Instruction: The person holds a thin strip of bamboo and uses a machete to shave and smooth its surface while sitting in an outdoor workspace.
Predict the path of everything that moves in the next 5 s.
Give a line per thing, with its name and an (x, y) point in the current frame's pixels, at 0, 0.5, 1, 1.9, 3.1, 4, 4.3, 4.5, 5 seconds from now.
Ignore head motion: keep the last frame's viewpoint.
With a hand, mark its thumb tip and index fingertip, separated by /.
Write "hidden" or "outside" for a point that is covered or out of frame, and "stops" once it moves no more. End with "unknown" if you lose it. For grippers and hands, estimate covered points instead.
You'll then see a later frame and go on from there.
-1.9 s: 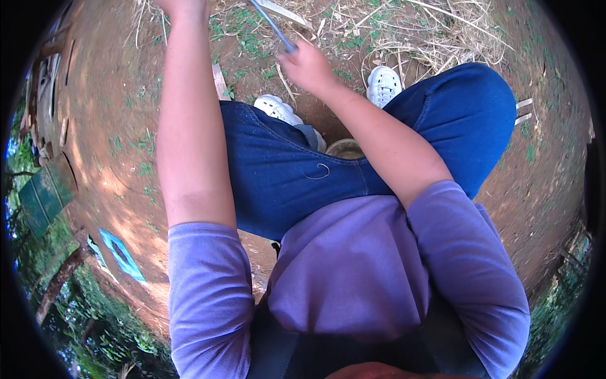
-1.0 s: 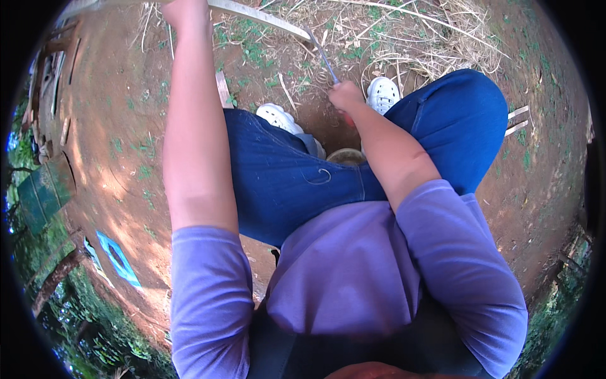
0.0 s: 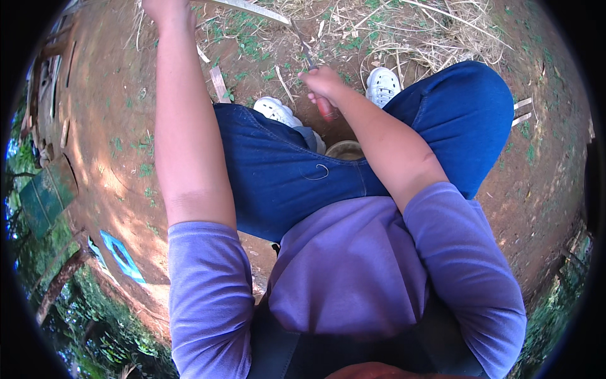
machete with red handle: (309, 59) (306, 45) (293, 26) (296, 35) (301, 32) (318, 57) (306, 27) (314, 51) (323, 56)
bamboo strip: (232, 2) outside (253, 10) (263, 19) (275, 26) (269, 20) (283, 21) (272, 20) (279, 21)
right hand: (302, 73)/(309, 83) (303, 56)/(310, 72) (297, 41)/(301, 55) (301, 41)/(299, 60) (304, 39)/(302, 57) (319, 62)/(328, 78) (306, 40)/(310, 55) (315, 56)/(320, 74) (321, 57)/(325, 76)

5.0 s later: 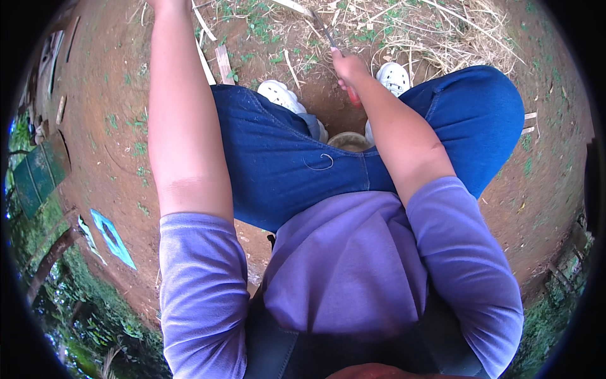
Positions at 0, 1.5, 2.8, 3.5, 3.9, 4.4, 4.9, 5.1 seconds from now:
machete with red handle: (332, 45) (334, 47) (326, 29) (329, 11) (325, 11) (326, 13) (323, 25) (328, 32)
right hand: (330, 46)/(332, 65) (331, 51)/(333, 68) (329, 36)/(327, 55) (331, 18)/(322, 38) (328, 17)/(319, 36) (329, 24)/(323, 44) (326, 32)/(329, 52) (329, 40)/(331, 60)

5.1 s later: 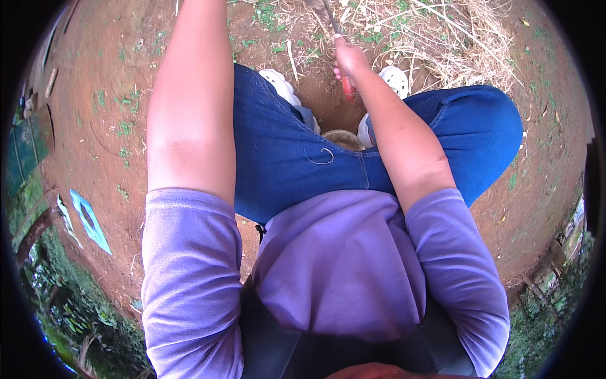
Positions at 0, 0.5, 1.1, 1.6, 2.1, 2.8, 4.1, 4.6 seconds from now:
machete with red handle: (336, 29) (340, 38) (342, 37) hidden hidden outside (318, 22) outside
bamboo strip: (314, 5) outside outside hidden hidden hidden outside outside
right hand: (336, 37)/(334, 57) (342, 48)/(338, 64) (346, 42)/(340, 62) unknown

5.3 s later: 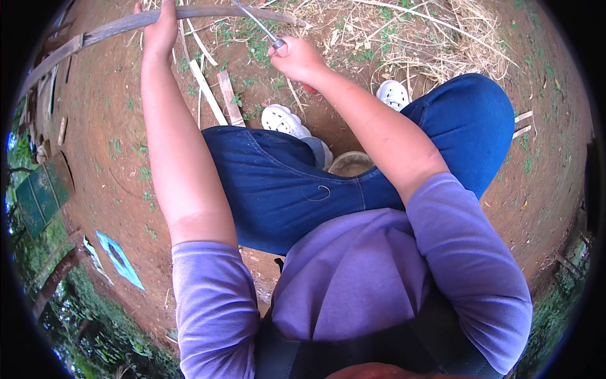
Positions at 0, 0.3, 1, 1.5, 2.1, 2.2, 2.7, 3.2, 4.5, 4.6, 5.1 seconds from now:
machete with red handle: (267, 32) (315, 50) (289, 43) (315, 54) (299, 42) (267, 30) (294, 40) (308, 49) (277, 32) (296, 33) outside
bamboo strip: (142, 20) (142, 24) (141, 26) (146, 17) (153, 9) (149, 11) (152, 4) (150, 5) outside outside outside
left hand: (163, 2)/(148, 13) outside/(136, 13) (167, 1)/(133, 19) outside/(139, 8) outside outside outside outside outside outside outside
right hand: (275, 59)/(280, 60) (311, 71)/(311, 75) (288, 64)/(288, 66) (309, 74)/(308, 75) (291, 63)/(292, 68) (271, 56)/(274, 58) (288, 66)/(289, 67) (304, 71)/(304, 74) (284, 59)/(286, 59) (298, 63)/(300, 62) (311, 18)/(312, 14)

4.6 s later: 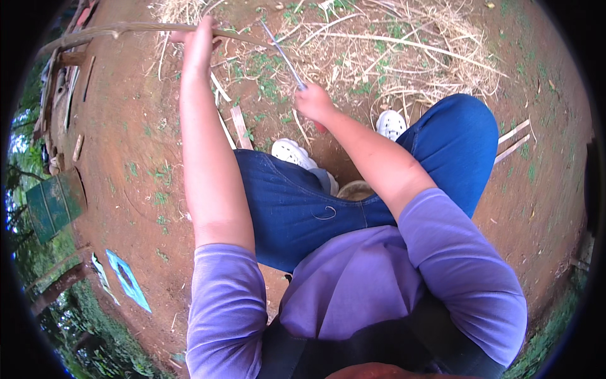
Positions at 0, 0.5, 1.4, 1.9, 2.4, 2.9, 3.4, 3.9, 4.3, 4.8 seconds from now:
machete with red handle: (294, 73) (299, 34) outside outside outside outside outside (310, 18) (337, 50) (321, 82)
bamboo strip: (166, 27) (162, 3) (212, 10) (133, 32) (144, 33) (179, 17) outside (224, 5) (144, 37) (164, 40)
left hand: (209, 22)/(206, 28) (233, 21)/(208, 19) (250, 30)/(242, 25) (156, 34)/(144, 41) (144, 48)/(141, 37) (240, 27)/(258, 13) (300, 15)/outside outside (148, 21)/(154, 7) (157, 20)/(173, 22)
right hand: (299, 102)/(301, 100) (304, 60)/(306, 57) outside (398, 1)/outside outside (352, 15)/(362, 2) (332, 39)/(339, 28) (318, 61)/(322, 48) (338, 82)/(346, 86) (325, 106)/(328, 102)

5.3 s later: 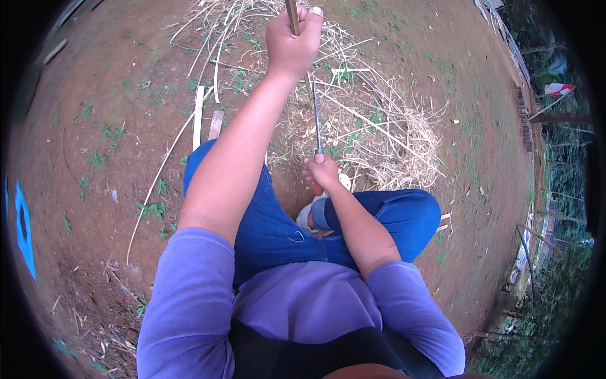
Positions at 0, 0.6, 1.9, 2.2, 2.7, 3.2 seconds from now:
machete with red handle: (317, 133) (315, 128) (315, 127) (320, 122) (321, 108) (321, 123)
bamboo strip: (295, 30) (289, 35) (311, 68) (311, 70) (318, 86) (314, 82)
left hand: (311, 12)/(310, 25) (304, 13)/(306, 18) outside/(303, 0) outside (325, 2)/outside outside
right hand: (304, 158)/(307, 164) (304, 152)/(312, 160) (304, 147)/(308, 153) (308, 137)/(310, 143) (317, 139)/(319, 140) (311, 145)/(311, 143)

